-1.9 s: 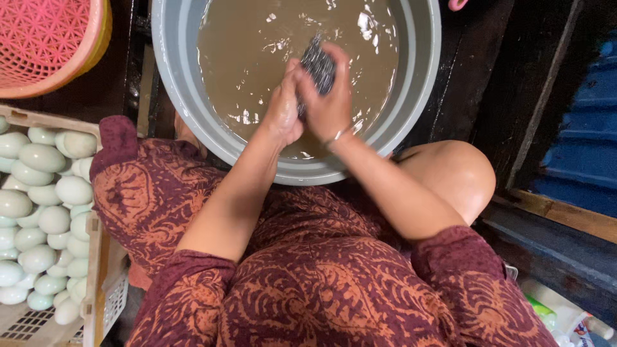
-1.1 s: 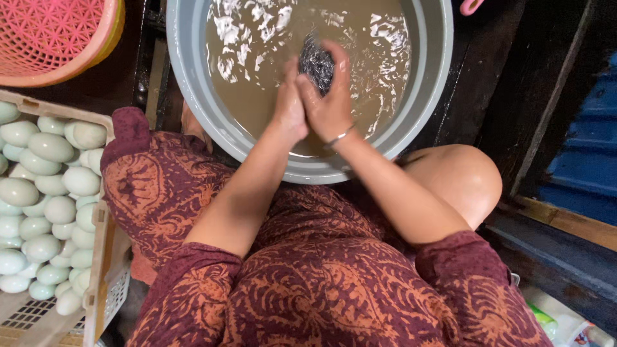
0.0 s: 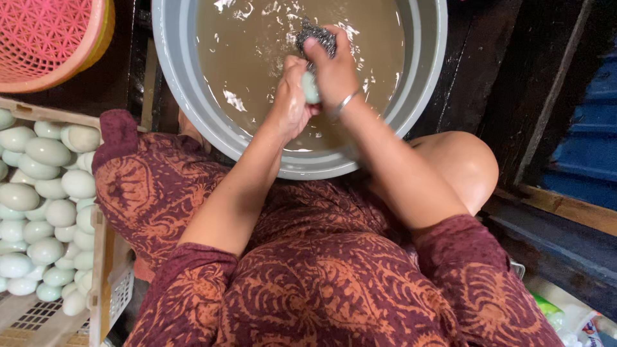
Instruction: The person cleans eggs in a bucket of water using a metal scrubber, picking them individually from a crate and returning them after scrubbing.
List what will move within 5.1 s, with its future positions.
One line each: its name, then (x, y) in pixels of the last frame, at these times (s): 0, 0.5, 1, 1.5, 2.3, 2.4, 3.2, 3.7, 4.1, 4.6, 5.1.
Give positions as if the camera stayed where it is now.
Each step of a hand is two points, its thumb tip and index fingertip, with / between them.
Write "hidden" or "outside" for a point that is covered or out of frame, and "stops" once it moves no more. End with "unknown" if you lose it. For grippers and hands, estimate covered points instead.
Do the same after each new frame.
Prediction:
steel wool scrubber: (316, 41) (331, 30) (325, 39) (313, 41) (332, 19) (329, 47) (317, 31) (303, 47) (323, 30) (320, 35) (314, 38)
pale blue-green egg: (310, 87) (311, 83) (306, 79) (298, 86) (304, 75) (297, 68) (300, 76) (302, 77) (304, 78) (290, 62) (295, 70)
left hand: (302, 60)/(306, 69) (306, 54)/(307, 64) (295, 54)/(294, 45) (287, 55)/(284, 46) (287, 46)/(308, 61) (281, 40)/(302, 56) (292, 51)/(300, 62) (290, 60)/(295, 69) (298, 52)/(304, 67) (275, 45)/(291, 53) (286, 48)/(302, 52)
right hand: (310, 43)/(319, 32) (321, 44)/(339, 14) (313, 41)/(332, 25) (296, 50)/(318, 19) (316, 29)/outside (322, 77)/(335, 32) (301, 39)/(323, 15) (290, 61)/(312, 26) (310, 35)/(327, 14) (308, 40)/(322, 19) (300, 43)/(316, 21)

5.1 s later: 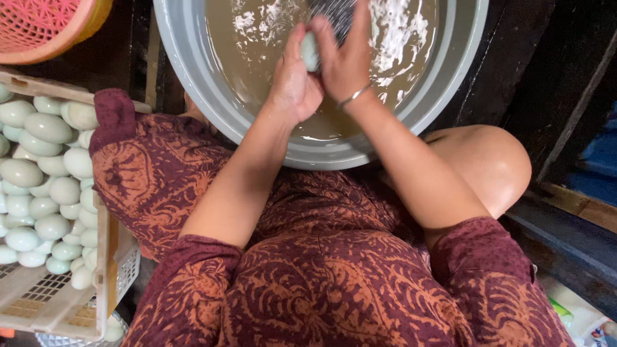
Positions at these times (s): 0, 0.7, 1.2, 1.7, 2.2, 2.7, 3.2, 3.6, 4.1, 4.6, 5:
steel wool scrubber: (334, 15) (342, 20) (352, 31) (330, 38) (326, 36) (339, 27) (351, 6) (317, 21) (337, 6) (363, 18) outside
pale blue-green egg: (309, 51) (313, 56) (311, 44) (310, 54) (313, 57) (315, 60) (304, 48) (309, 55) (315, 63) (314, 50) (320, 55)
left hand: (301, 26)/(319, 30) (302, 30)/(315, 37) (297, 20)/(311, 28) (310, 26)/(312, 29) (290, 26)/(309, 41) (309, 35)/(310, 35) (294, 28)/(310, 23) (293, 32)/(309, 46) (310, 32)/(309, 41) (300, 19)/(323, 36) (310, 33)/(316, 39)
right hand: (318, 21)/outside (327, 17)/outside (350, 38)/(358, 28) (321, 25)/(334, 19) (302, 32)/(325, 11) (317, 18)/(324, 22) (340, 8)/outside (298, 31)/outside (319, 20)/outside (353, 30)/(371, 10) (333, 2)/outside

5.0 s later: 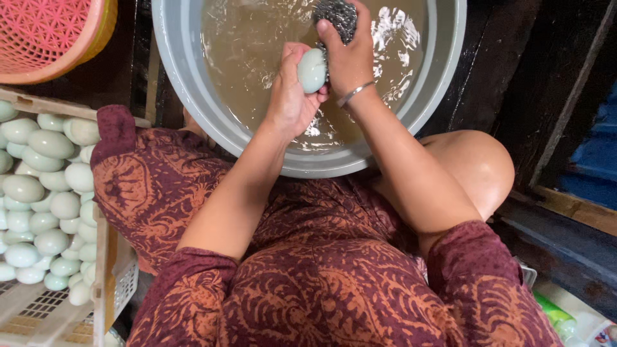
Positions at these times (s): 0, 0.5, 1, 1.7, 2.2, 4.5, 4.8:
steel wool scrubber: (335, 19) (329, 18) (311, 43) (334, 30) hidden (380, 114) (384, 141)
pale blue-green egg: (311, 70) (315, 78) (301, 73) (285, 69) hidden hidden hidden
left hand: (301, 51)/(308, 56) (310, 55)/(310, 59) (291, 44)/(302, 37) (278, 43)/(275, 54) (281, 87)/(284, 61) outside outside
right hand: (323, 22)/(339, 7) (314, 33)/(332, 5) (298, 49)/(316, 18) (331, 48)/(343, 21) (359, 64)/(360, 40) (351, 115)/(364, 106) (360, 141)/(368, 132)

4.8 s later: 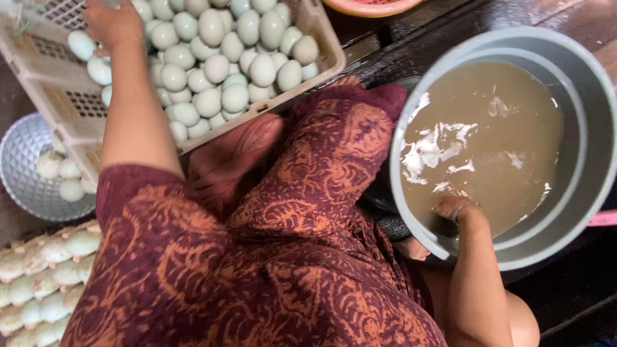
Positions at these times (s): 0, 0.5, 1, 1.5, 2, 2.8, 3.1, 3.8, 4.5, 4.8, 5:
steel wool scrubber: (443, 224) (460, 182) (474, 152) (515, 155) (501, 154) (499, 152) (495, 146) (490, 150) (485, 156) (523, 157) (519, 151)
pale blue-green egg: hidden (450, 146) (448, 127) hidden hidden (496, 151) (474, 136) (483, 142) (494, 149) (492, 152) (491, 154)
left hand: outside (517, 106)/(487, 81) (466, 118)/(466, 114) (507, 137)/(500, 146) (509, 136)/(494, 127) (521, 123)/(499, 144) (491, 115)/(492, 129) (504, 141)/(492, 145) (514, 125)/(512, 145) (502, 137)/(500, 144) (508, 140)/(499, 136)
right hand: (426, 209)/(433, 207) (441, 166)/(459, 131) (450, 170)/(477, 140) (512, 144)/(535, 136) (496, 157)/(520, 145) (477, 156)/(527, 134) (479, 155)/(501, 132) (506, 145)/(513, 132) (475, 162)/(490, 143) (513, 145)/(540, 139) (506, 142)/(538, 132)

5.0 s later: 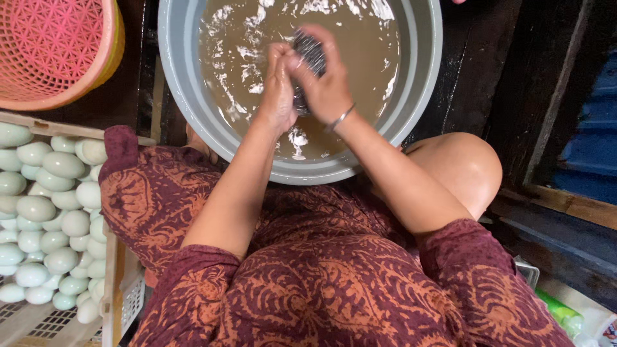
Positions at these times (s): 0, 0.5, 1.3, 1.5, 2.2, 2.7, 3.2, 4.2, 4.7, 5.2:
steel wool scrubber: (308, 58) (323, 42) (296, 57) (321, 32) (294, 54) (328, 59) (317, 37) (325, 43) (300, 46) (315, 31)
pale blue-green egg: (299, 77) (302, 83) (301, 78) (301, 77) (296, 75) (293, 74) (297, 76) (285, 66) (291, 72) (297, 78)
left hand: (293, 57)/(290, 59) (305, 56)/(302, 53) (285, 54)/(293, 55) (295, 53)/(295, 63) (261, 40)/(296, 48) (277, 41)/(294, 55) (279, 45)/(286, 59) (271, 42)/(290, 52) (279, 54)/(293, 58) (294, 53)/(295, 61)
right hand: (291, 60)/(303, 30) (303, 43)/(318, 15) (281, 63)/(296, 33) (305, 35)/(325, 16) (278, 60)/(292, 31) (333, 78)/(328, 51) (298, 40)/(324, 21) (313, 59)/(324, 30) (282, 52)/(302, 24) (296, 38)/(318, 12)

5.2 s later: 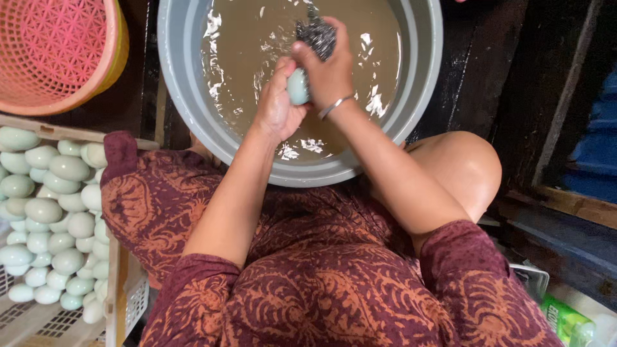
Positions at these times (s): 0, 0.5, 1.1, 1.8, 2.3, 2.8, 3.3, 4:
steel wool scrubber: (315, 39) (327, 64) (299, 59) (305, 60) (304, 55) (331, 44) (320, 67) (308, 56)
pale blue-green egg: (298, 86) (287, 78) hidden hidden (290, 86) (280, 68) (287, 80) (289, 84)
left hand: (294, 61)/(295, 69) (272, 48)/(296, 63) (278, 56)/(291, 64) (283, 57)/(304, 59) (280, 57)/(284, 45) (262, 45)/(283, 43) (288, 56)/(283, 61) (272, 55)/(292, 68)
right hand: (297, 46)/(318, 21) (340, 79)/(331, 48) (286, 64)/(302, 47) (290, 63)/(302, 45) (285, 58)/(304, 33) (319, 47)/(328, 31) (316, 78)/(323, 57) (299, 55)/(311, 40)

